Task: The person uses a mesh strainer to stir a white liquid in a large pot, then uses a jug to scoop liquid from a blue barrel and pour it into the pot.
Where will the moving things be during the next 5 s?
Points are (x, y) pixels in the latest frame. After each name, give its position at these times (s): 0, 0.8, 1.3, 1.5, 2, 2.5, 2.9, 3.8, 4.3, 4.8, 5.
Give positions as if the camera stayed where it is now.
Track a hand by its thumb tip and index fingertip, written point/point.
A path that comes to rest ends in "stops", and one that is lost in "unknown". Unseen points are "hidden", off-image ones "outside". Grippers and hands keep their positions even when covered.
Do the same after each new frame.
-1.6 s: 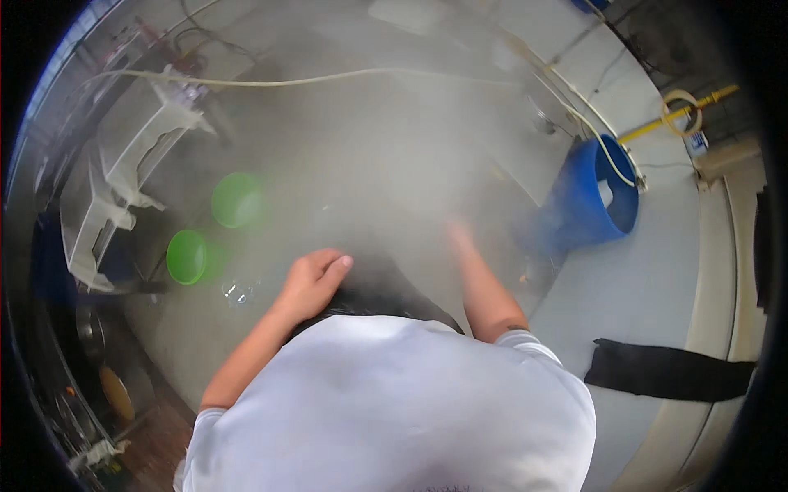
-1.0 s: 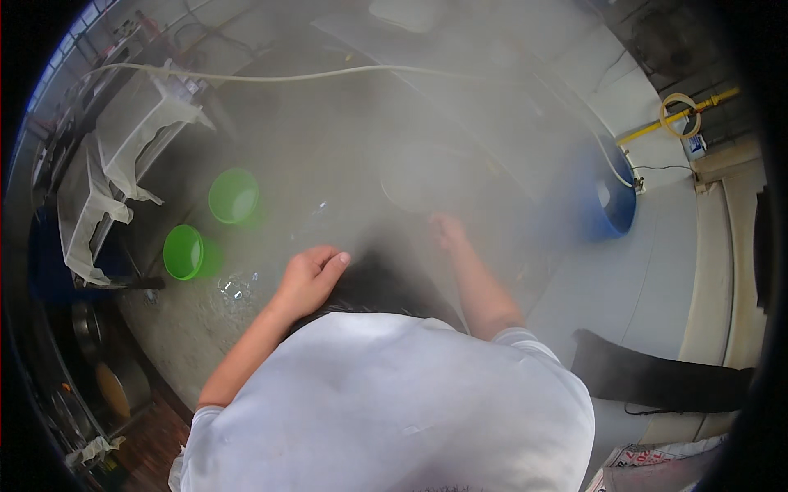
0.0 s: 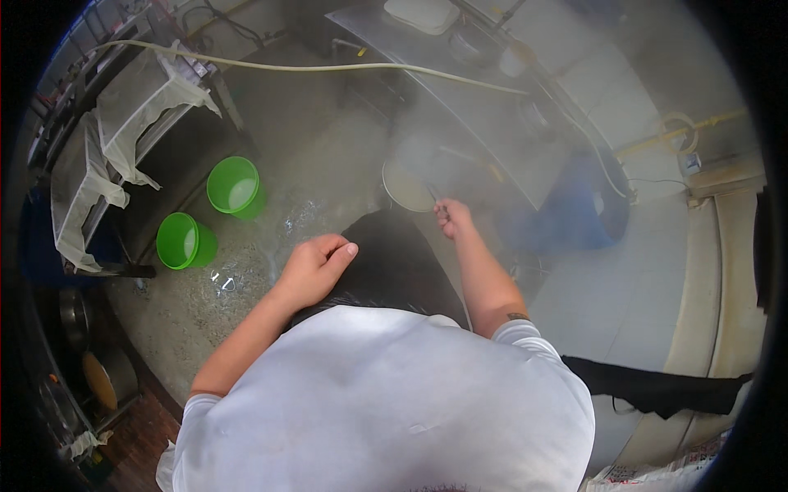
left hand: (353, 245)/(347, 250) (332, 232)/(329, 235) (350, 206)/(344, 213) (356, 204)/(350, 212) (361, 211)/(355, 217) (360, 216)/(353, 223) unknown

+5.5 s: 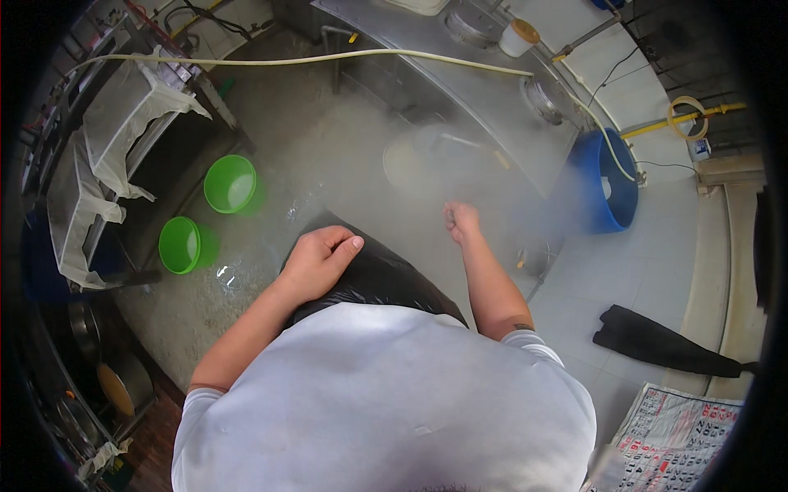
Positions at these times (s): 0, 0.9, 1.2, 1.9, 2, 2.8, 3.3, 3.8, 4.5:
round mesh strainer with a long handle: (440, 149) (428, 160) (437, 156) (419, 154) (421, 155) hidden hidden hidden (422, 150)
left hand: (358, 239)/(352, 242) (357, 237)/(350, 241) (357, 238)/(350, 244) (356, 237)/(349, 242) (355, 237)/(349, 242) (354, 237)/(347, 244) (357, 237)/(352, 241) (350, 237)/(345, 242) (337, 239)/(334, 243)

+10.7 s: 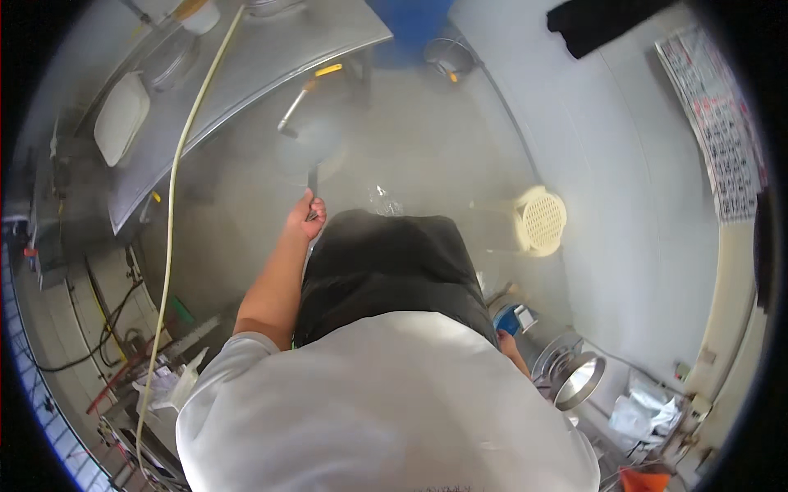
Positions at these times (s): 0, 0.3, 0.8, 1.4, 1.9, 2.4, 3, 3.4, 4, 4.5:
round mesh strainer with a long handle: (311, 143) (323, 126) (329, 136) (304, 147) (310, 140) (323, 137) (317, 145) (319, 143) (314, 145) (315, 150)
left hand: (310, 183)/(317, 192) (319, 167)/(320, 177) (330, 171)/(328, 173) (326, 192)/(329, 194) (325, 196)/(326, 198) (333, 191)/(335, 195) (336, 195)/(329, 196) (330, 194)/(333, 192) stops
right hand: (497, 335)/(497, 333) (498, 341)/(499, 339) (524, 352)/(525, 353) (516, 339)/(517, 339) (516, 304)/(515, 309) unknown

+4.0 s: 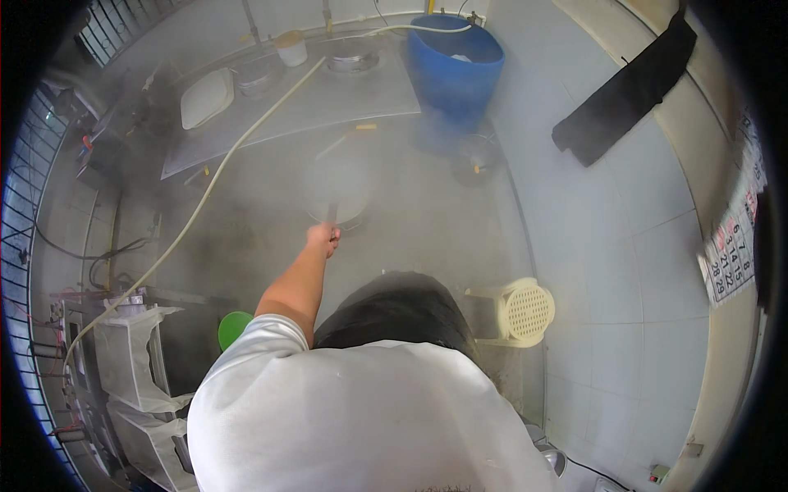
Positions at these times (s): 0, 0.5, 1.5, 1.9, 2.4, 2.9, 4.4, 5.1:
right hand: (479, 387)/(481, 390) (479, 392)/(480, 394) (482, 392)/(483, 395) (480, 391)/(481, 394) (485, 376)/(484, 381) (440, 348)/(431, 329) (429, 340)/(422, 327) (433, 347)/(428, 331)

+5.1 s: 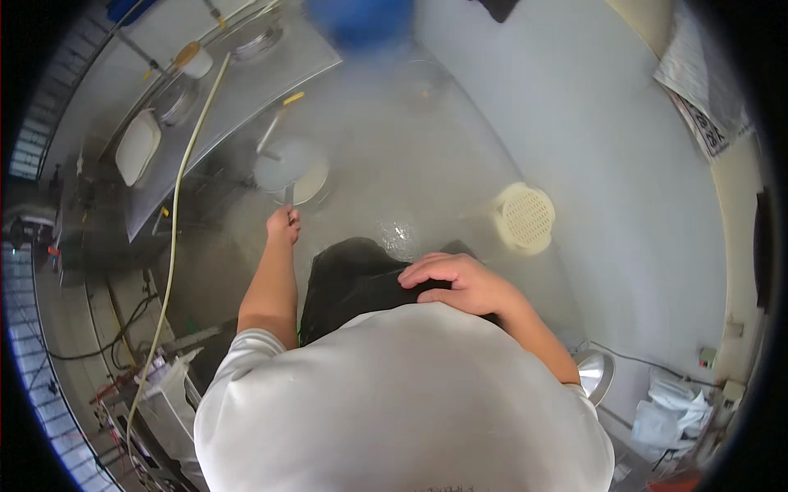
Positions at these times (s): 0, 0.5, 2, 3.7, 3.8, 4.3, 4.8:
round mesh strainer with a long handle: (284, 164) (285, 161) (281, 163) (278, 156) (276, 156) (264, 172) (269, 164)
right hand: (420, 299)/(409, 285) (420, 298)/(405, 285) (412, 309)/(396, 294) unknown

